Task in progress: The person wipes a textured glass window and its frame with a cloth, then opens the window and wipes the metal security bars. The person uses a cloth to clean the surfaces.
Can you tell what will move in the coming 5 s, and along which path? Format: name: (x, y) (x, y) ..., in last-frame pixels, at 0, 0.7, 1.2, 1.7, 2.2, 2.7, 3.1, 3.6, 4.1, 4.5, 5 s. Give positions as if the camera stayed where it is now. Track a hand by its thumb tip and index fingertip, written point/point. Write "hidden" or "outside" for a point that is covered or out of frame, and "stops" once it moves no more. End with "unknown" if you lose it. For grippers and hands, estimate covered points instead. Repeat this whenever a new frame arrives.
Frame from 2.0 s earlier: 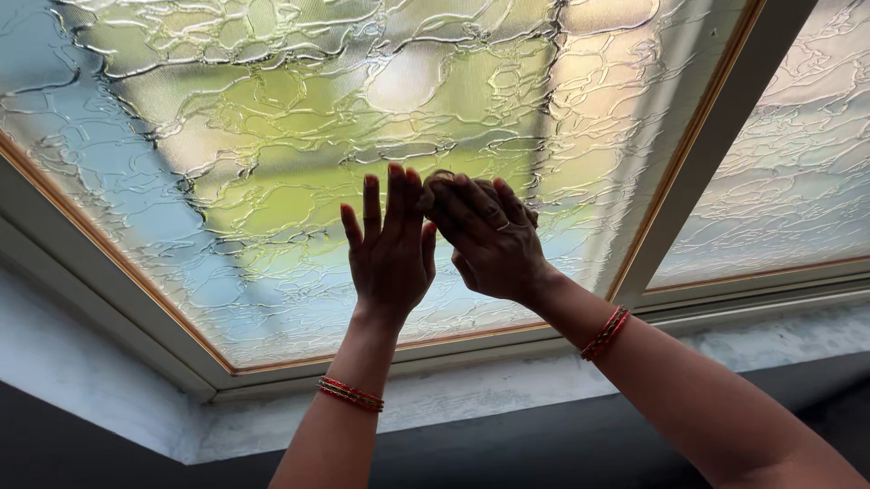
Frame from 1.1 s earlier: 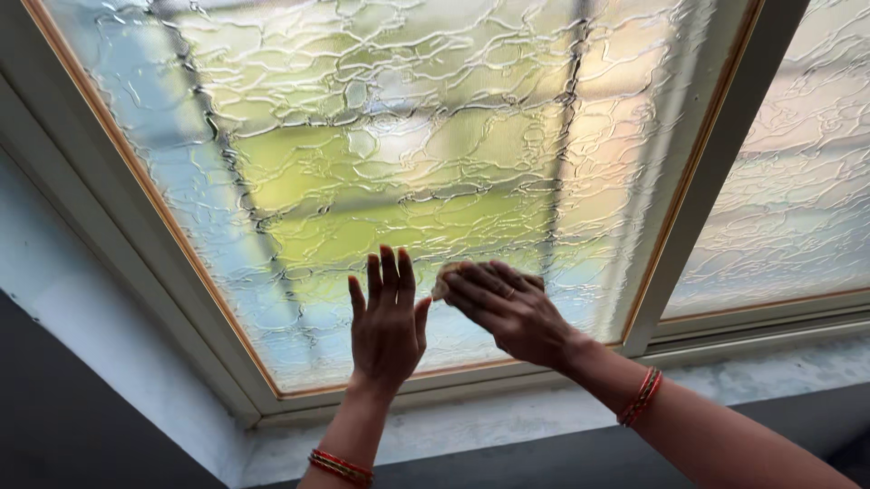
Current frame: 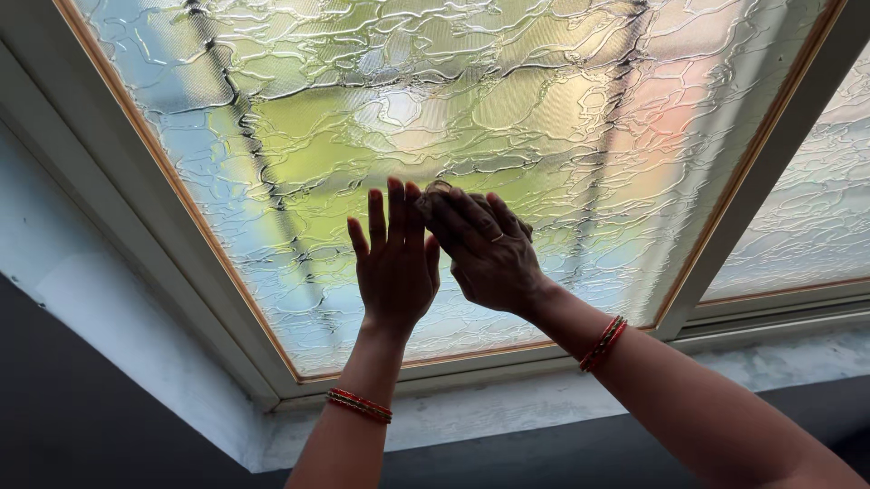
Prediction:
small brownish cloth: (439, 198) (448, 355) outside (309, 26) (347, 238) (379, 369) (290, 152) outside (257, 191) (198, 180) outside
left hand: (434, 235)/(409, 185) (430, 381)/(409, 341) (299, 11)/outside (322, 90)/(277, 14) (354, 269)/(326, 230) (381, 401)/(360, 367) (254, 192)/(184, 129) outside (233, 190)/(185, 131) (269, 277)/(230, 236) (270, 284)/(228, 239)
right hand: (457, 244)/(428, 203) (460, 383)/(432, 361) outside (337, 103)/(296, 37) (369, 279)/(340, 243) (401, 397)/(372, 373) (360, 198)/(289, 169) (238, 8)/outside (308, 239)/(258, 208) (255, 213)/(205, 196) outside

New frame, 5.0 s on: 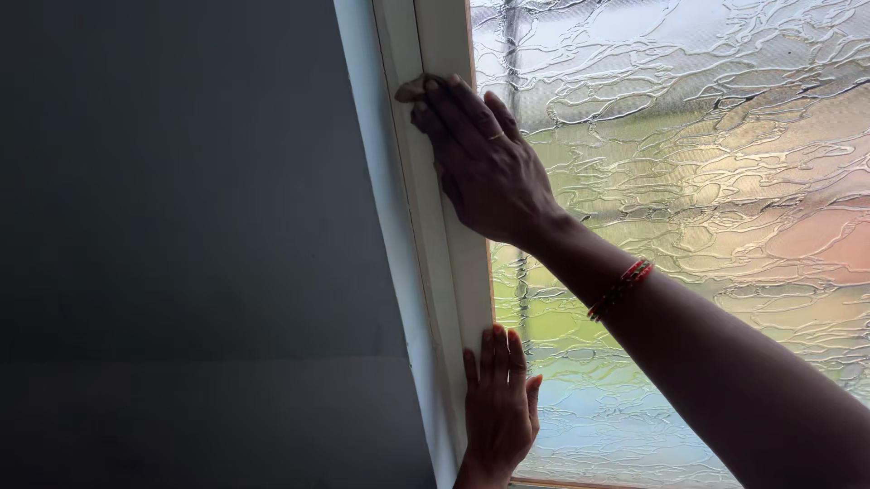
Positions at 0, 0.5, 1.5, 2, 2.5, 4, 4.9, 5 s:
small brownish cloth: (420, 92) (492, 342) (501, 354) (514, 481) (480, 413) outside outside outside
left hand: (537, 376)/(511, 333) (492, 339)/(449, 288) (517, 439)/(495, 400) outside/(499, 477) outside outside/(539, 485) outside outside
right hand: (443, 161)/(418, 107) (495, 382)/(471, 361) (516, 387)/(497, 354) outside/(509, 483) (505, 451)/(479, 423) outside outside outside

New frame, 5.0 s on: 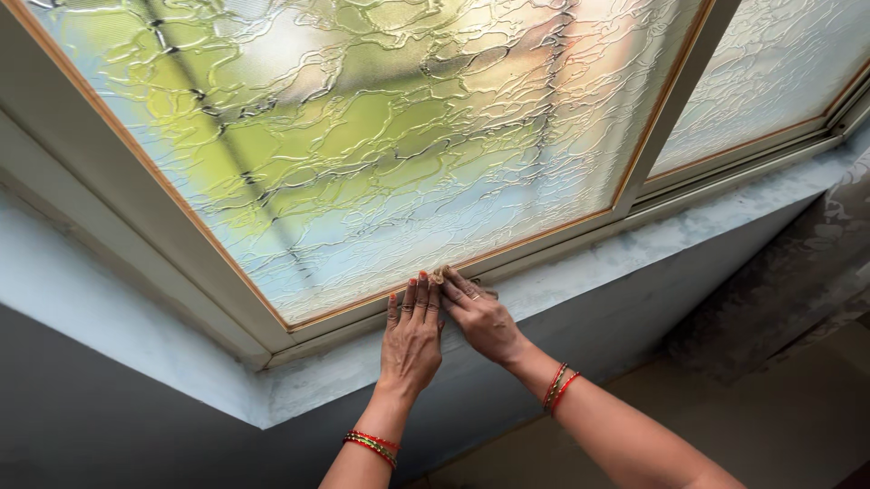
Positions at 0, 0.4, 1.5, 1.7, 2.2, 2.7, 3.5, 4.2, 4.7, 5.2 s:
small brownish cloth: (443, 278) (592, 224) (553, 241) (439, 285) (263, 356) (247, 289) (186, 217) outside outside hidden
left hand: (437, 321)/(429, 280) (443, 319)/(432, 280) (406, 340)/(379, 304) (346, 381)/(306, 351) (286, 436)/(240, 407) (296, 399)/(258, 364) (237, 285)/(165, 240) outside outside outside
right hand: (464, 306)/(445, 282) (600, 244)/(582, 225) (563, 256)/(543, 240) (456, 298)/(436, 288) (285, 380)/(251, 371) (298, 315)/(249, 300) (227, 240)/(156, 232) (106, 41)/outside unknown

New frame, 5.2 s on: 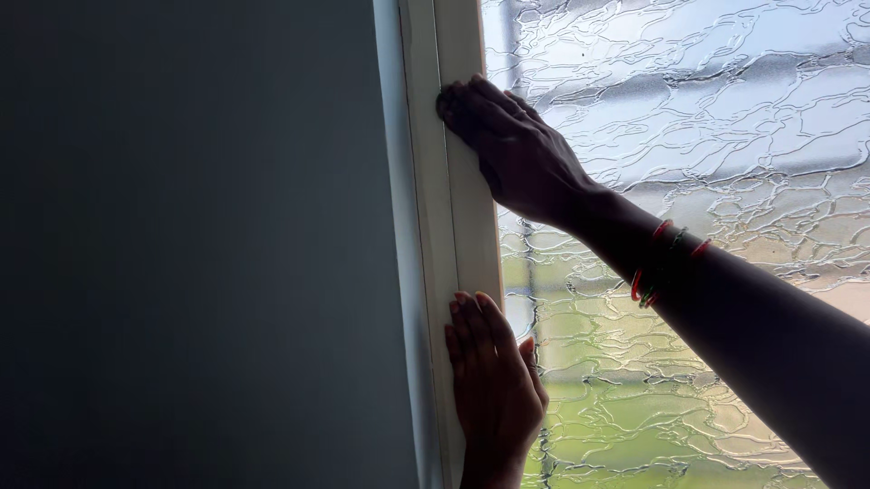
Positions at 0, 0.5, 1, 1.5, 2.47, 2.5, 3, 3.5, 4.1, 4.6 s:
small brownish cloth: (453, 101) (446, 88) (441, 212) (529, 45) outside outside outside (850, 3) outside outside
left hand: (528, 336)/(478, 295) (551, 344)/(477, 299) (555, 343)/(479, 296) (549, 341)/(494, 291) (751, 144)/(705, 80) (759, 145)/(712, 83) (754, 151)/(720, 85) (762, 151)/(723, 86) (862, 167)/(853, 91) outside
right hand: (485, 138)/(447, 95) (492, 116)/(438, 90) (475, 214)/(435, 226) (559, 90)/(524, 45) outside outside outside outside/(854, 5) outside outside

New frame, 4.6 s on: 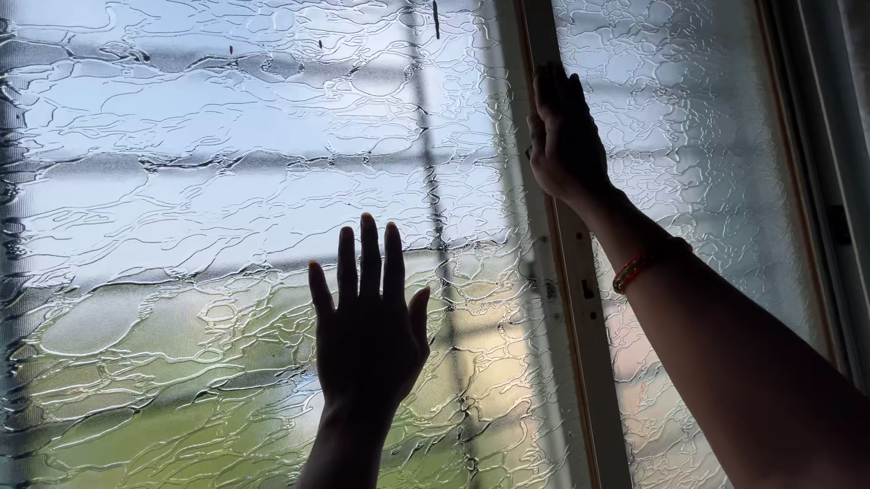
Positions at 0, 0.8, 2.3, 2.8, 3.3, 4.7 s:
small brownish cloth: (549, 77) (534, 132) (405, 188) (409, 134) (149, 385) outside
sliding textured glass window panel: (258, 265) (258, 265) (258, 265) (258, 265) (258, 265) (124, 369)
left hand: (426, 291)/(389, 230) (428, 293)/(391, 231) (439, 303)/(345, 233) (190, 313)/(67, 252) (79, 361)/outside outside
right hand: (536, 115)/(542, 64) (524, 173)/(525, 125) (424, 227)/(394, 188) (410, 182)/(397, 133) (203, 415)/(129, 386) outside

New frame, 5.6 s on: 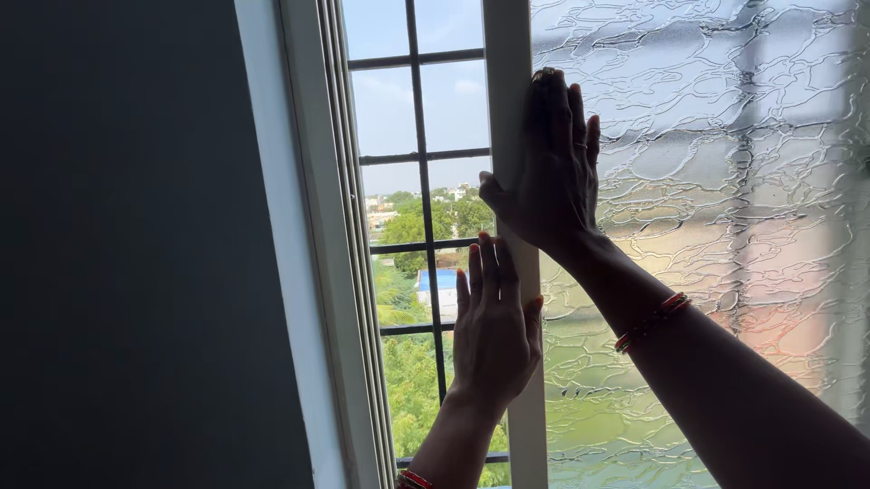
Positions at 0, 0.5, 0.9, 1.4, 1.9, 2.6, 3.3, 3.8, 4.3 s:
small brownish cloth: (546, 82) (515, 126) (488, 136) (470, 5) (489, 233) (497, 277) (502, 388) outside outside
sliding textured glass window panel: (707, 224) (700, 263) (704, 242) stops
left hand: (537, 298)/(497, 240) (532, 313)/(491, 247) (529, 314)/(491, 251) (534, 313)/(494, 252) (526, 365)/(446, 276) (527, 432)/(443, 331) outside/(447, 433) outside outside
right hand: (486, 178)/(542, 80) (489, 192)/(503, 136) (496, 191)/(479, 143) (472, 62)/(454, 8) (480, 285)/(472, 262) (477, 337)/(474, 309) (520, 425)/(486, 401) outside outside

